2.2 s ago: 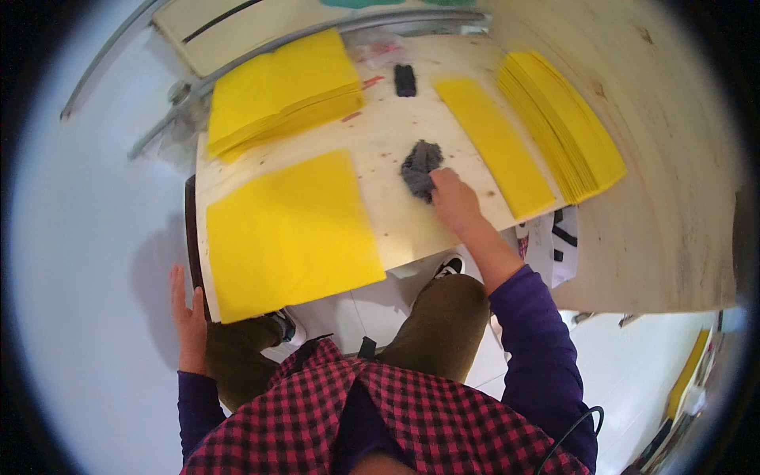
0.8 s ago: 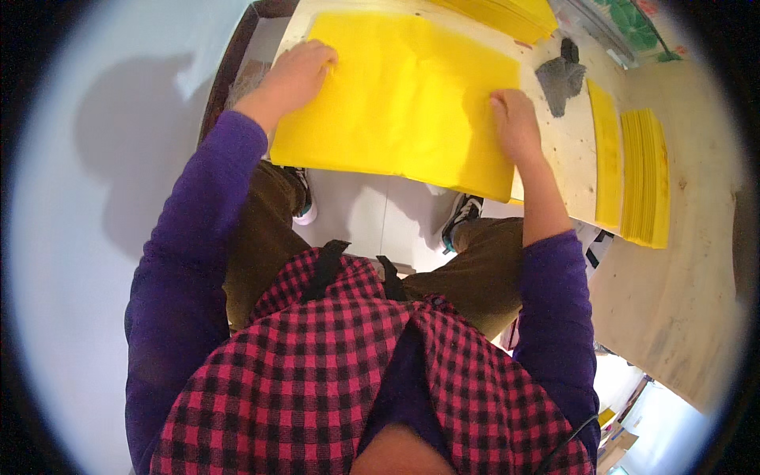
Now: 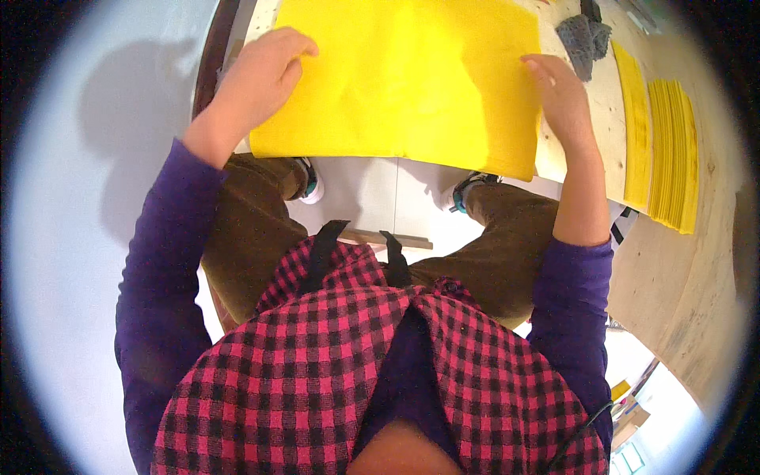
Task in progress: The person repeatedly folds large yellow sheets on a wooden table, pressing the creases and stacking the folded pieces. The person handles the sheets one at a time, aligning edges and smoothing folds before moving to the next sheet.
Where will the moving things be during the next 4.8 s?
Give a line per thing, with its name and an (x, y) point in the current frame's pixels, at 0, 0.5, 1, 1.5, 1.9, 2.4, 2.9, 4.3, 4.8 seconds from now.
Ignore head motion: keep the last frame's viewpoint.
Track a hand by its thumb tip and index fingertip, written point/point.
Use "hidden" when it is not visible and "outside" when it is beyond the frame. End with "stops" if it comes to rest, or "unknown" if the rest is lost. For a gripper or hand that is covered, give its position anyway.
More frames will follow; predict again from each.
large yellow paper sheets: (401, 74) (403, 75) (405, 71) (406, 66) (406, 66) (405, 63) (405, 64) (398, 60) (406, 50)
left hand: (289, 55)/(303, 43) (291, 56)/(304, 46) (296, 66)/(306, 59) (290, 61)/(299, 52) (286, 63)/(298, 51) (281, 71)/(293, 55) (281, 82)/(291, 68) (262, 85)/(275, 75) (237, 80)/(252, 63)
right hand: (531, 62)/(530, 57) (520, 59)/(522, 55) (511, 61)/(515, 58) (522, 60)/(525, 55) (520, 65)/(525, 61) (530, 68)/(533, 63) (524, 79)/(524, 75) (527, 91)/(526, 86) (566, 101)/(560, 93)

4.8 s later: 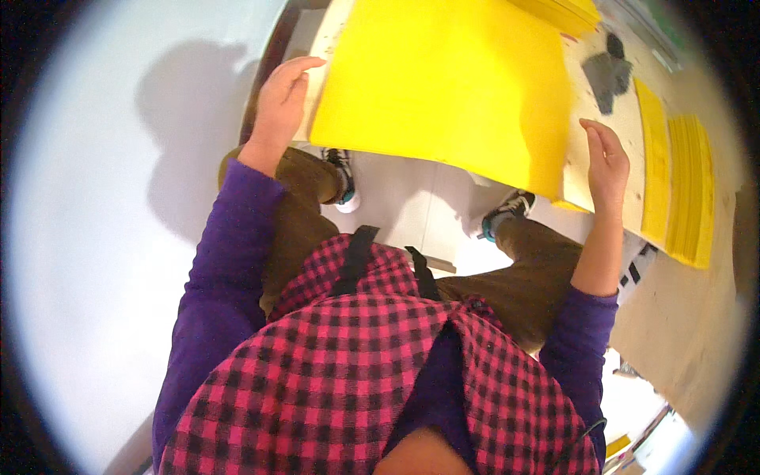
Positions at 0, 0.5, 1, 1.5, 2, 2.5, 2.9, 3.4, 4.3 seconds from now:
large yellow paper sheets: (446, 81) (446, 81) (447, 61) (445, 58) (442, 59) (442, 64) stops
left hand: (303, 76)/(318, 64) (396, 66)/(420, 55) (515, 142)/(537, 114) (506, 165)/(530, 117) (506, 165)/(530, 116) (510, 167)/(531, 118) (514, 175)/(535, 121) (514, 133)/(530, 108) (507, 133)/(516, 105)
right hand: (588, 129)/(583, 122) (591, 172)/(585, 169) (571, 175)/(576, 170) (540, 180)/(569, 145) (543, 176)/(569, 142) (550, 182)/(570, 146) (554, 171)/(560, 155) (570, 137)/(575, 132) (594, 86)/(593, 90)

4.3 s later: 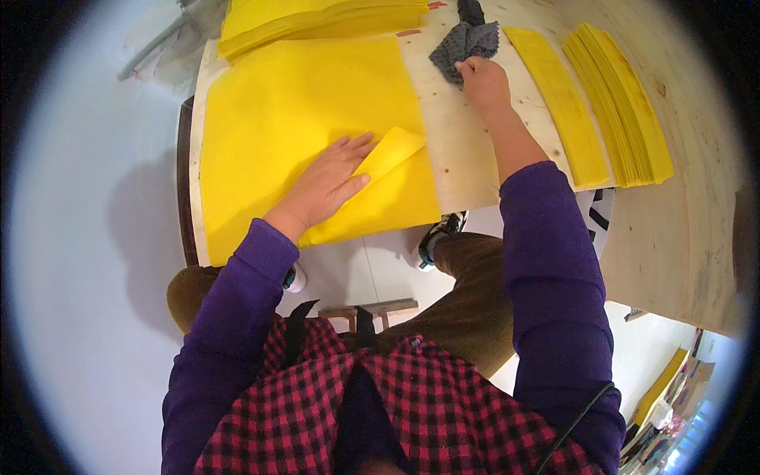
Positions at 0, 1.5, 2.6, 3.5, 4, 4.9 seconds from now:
large yellow paper sheets: (311, 133) (312, 148) (312, 141) (308, 136) stops
gray cloth rag: (462, 50) (455, 105) stops
left hand: (367, 180)/(371, 143) (368, 175)/(372, 140) (369, 175)/(373, 139) (366, 171)/(374, 140) (375, 197)/(375, 140) (354, 177)/(368, 144)
right hand: (458, 66)/(462, 71) (427, 171)/(430, 171) (422, 159)/(425, 161) (407, 147)/(412, 155) (401, 132)/(404, 141) (430, 175)/(428, 166)

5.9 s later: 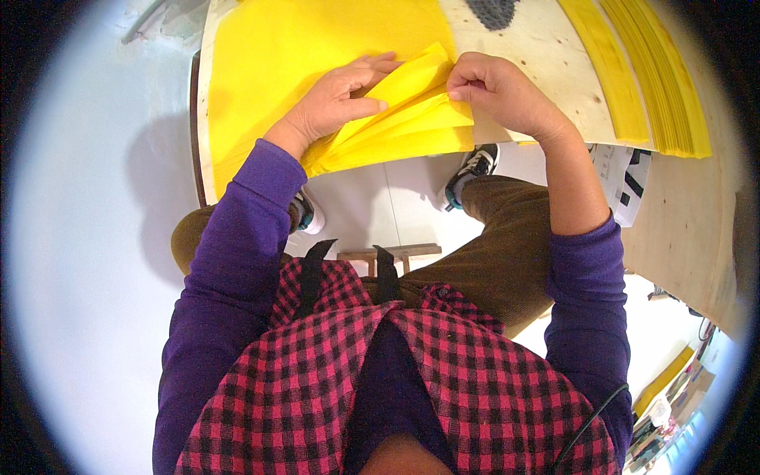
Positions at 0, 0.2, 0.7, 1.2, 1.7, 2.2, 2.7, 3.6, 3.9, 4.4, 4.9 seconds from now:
gray cloth rag: (492, 12) (492, 12) (492, 12) (492, 12) (492, 12) (492, 12) outside outside stops
left hand: (380, 107)/(399, 79) (387, 108)/(399, 78) (395, 108)/(388, 62) (379, 106)/(375, 91) (379, 105)/(369, 96) (374, 108)/(371, 95) (379, 110)/(382, 94) (379, 109)/(378, 95) (378, 109)/(377, 94) (381, 123)/(382, 100) (377, 119)/(392, 94)
right hand: (454, 92)/(458, 90) (452, 88)/(457, 85) (435, 66)/(441, 64) (453, 63)/(456, 59) (462, 119)/(461, 113) (458, 113)/(460, 107) (494, 25)/(496, 17) (470, 121)/(469, 113) (461, 115)/(462, 108) (451, 77)/(454, 72) (443, 94)/(433, 54)

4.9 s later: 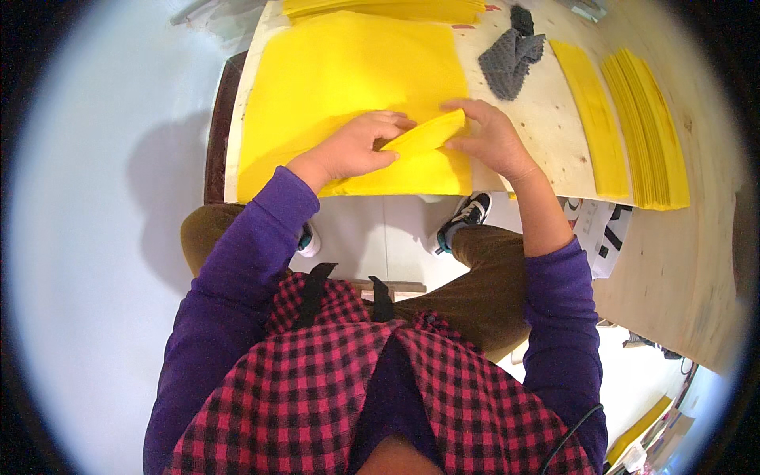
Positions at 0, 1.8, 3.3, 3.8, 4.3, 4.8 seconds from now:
left hand: (394, 158)/(411, 138) (251, 133)/(257, 131) (242, 112)/(254, 117) (244, 125)/(250, 133) (252, 127)/(251, 133) (244, 109)/(247, 115)
right hand: (452, 145)/(450, 109) (477, 101)/(477, 96) (479, 80)/(472, 79) (468, 86)/(475, 101) (463, 90)/(470, 95) (463, 93)/(470, 94)

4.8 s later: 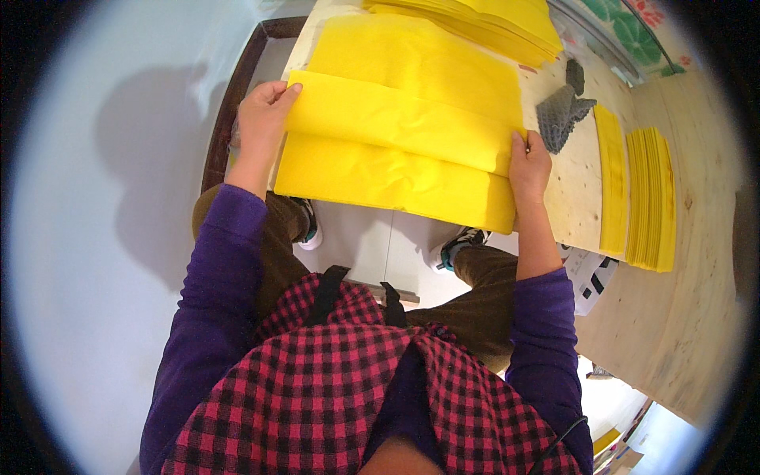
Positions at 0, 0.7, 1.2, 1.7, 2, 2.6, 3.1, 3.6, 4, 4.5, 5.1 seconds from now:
left hand: (296, 84)/(294, 91) (307, 101)/(298, 99) (307, 101)/(298, 99) (298, 87)/(285, 71) (464, 168)/(467, 132) (361, 115)/(348, 83) (358, 117)/(346, 83) (342, 108)/(333, 75) (376, 128)/(376, 96) (354, 120)/(352, 88) (298, 124)/(307, 126)
right hand: (516, 133)/(519, 135) (533, 125)/(544, 121) (388, 154)/(412, 115) (473, 157)/(507, 138) (475, 157)/(506, 137) (412, 130)/(443, 97) (472, 144)/(504, 123) (476, 143)/(508, 124) unknown

